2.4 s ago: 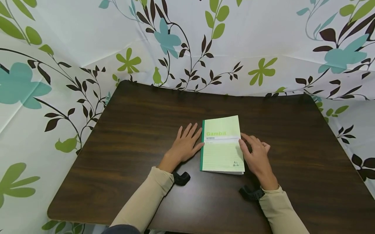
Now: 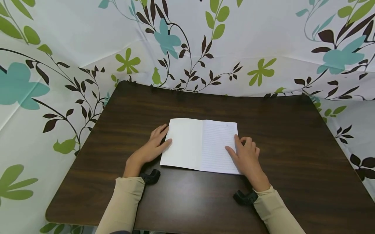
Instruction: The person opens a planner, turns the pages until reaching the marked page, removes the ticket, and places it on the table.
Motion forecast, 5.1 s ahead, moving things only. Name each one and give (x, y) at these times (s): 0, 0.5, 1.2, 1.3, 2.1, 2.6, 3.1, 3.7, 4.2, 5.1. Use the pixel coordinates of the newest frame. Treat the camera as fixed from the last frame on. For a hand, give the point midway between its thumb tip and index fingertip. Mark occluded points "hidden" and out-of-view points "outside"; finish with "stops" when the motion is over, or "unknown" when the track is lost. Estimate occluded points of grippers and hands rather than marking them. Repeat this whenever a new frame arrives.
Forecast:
right hand: (231, 142) (233, 141) (235, 140) (235, 139) (225, 144) (206, 156) (195, 157) (190, 164) (191, 163) (230, 138)

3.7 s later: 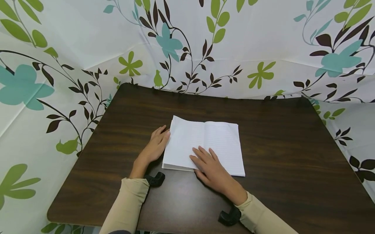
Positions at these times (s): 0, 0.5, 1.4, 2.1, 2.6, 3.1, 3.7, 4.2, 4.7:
right hand: (190, 165) (192, 164) (230, 140) (233, 138) (234, 140) (234, 140) (237, 137) (229, 141) (222, 151)

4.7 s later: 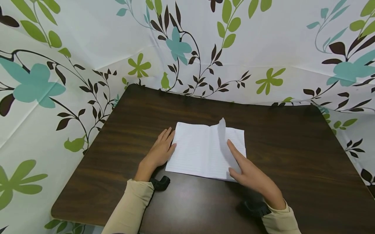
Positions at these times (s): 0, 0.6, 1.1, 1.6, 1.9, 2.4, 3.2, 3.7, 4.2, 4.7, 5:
right hand: (227, 156) (217, 156) (206, 160) (195, 163) (194, 165) (189, 167) (221, 150) (236, 144) (238, 145) (240, 146) (241, 146)

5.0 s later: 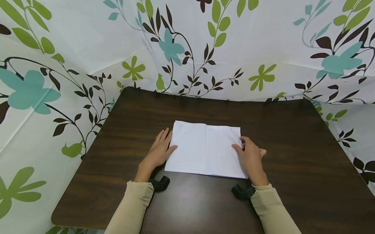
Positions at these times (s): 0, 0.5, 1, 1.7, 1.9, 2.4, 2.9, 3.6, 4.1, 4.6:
right hand: (237, 142) (238, 149) (235, 144) (219, 153) (214, 154) (210, 152) (205, 158) (192, 167) (212, 148) (234, 147)

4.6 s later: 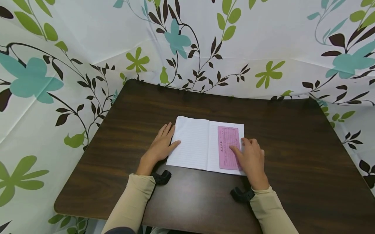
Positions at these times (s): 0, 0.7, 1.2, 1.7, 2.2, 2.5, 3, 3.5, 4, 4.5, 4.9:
light green notebook with white lined pages: (208, 145) hidden hidden hidden hidden hidden (209, 145) (209, 145) (209, 145) (210, 143) (227, 145)
pink paper ticket: (229, 148) (231, 148) (231, 147) (232, 147) (234, 147) (248, 146) (266, 149) (265, 151) (267, 149) stops
right hand: (237, 145) (238, 145) (236, 145) (237, 143) (241, 144) (255, 141) (276, 145) (275, 142) (244, 143) (245, 142) unknown

